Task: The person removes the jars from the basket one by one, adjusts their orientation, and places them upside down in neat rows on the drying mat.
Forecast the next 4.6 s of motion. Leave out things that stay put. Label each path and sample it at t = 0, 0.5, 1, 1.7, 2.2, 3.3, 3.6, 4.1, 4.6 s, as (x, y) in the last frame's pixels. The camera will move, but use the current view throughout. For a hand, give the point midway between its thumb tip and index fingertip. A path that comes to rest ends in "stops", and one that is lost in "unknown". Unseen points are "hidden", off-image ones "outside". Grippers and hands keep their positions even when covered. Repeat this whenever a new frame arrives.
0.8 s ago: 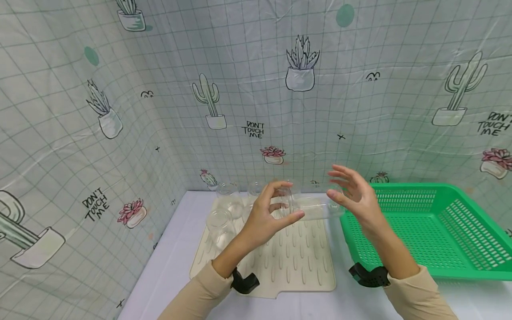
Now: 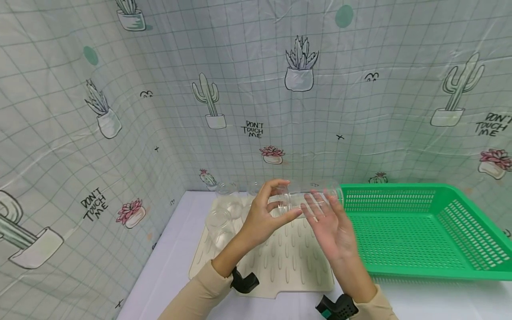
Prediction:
clear plastic jar: (311, 199) (311, 199) (314, 198) (321, 194) (318, 197) (313, 203) (304, 209) (291, 221) (288, 222)
left hand: (295, 196) (294, 196) (273, 191) (223, 196) (211, 215) (219, 244) (220, 248) (220, 249) unknown
right hand: (329, 193) (327, 193) (331, 188) (334, 183) (331, 184) (319, 190) (308, 197) (293, 208) (288, 211)

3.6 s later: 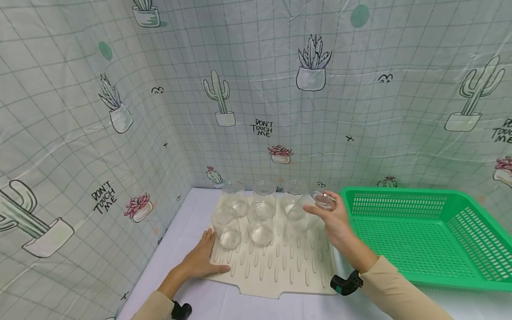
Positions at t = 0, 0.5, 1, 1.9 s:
clear plastic jar: (311, 211) (298, 221) (294, 223) (292, 223)
right hand: (316, 198) (300, 208) (294, 212) (292, 213)

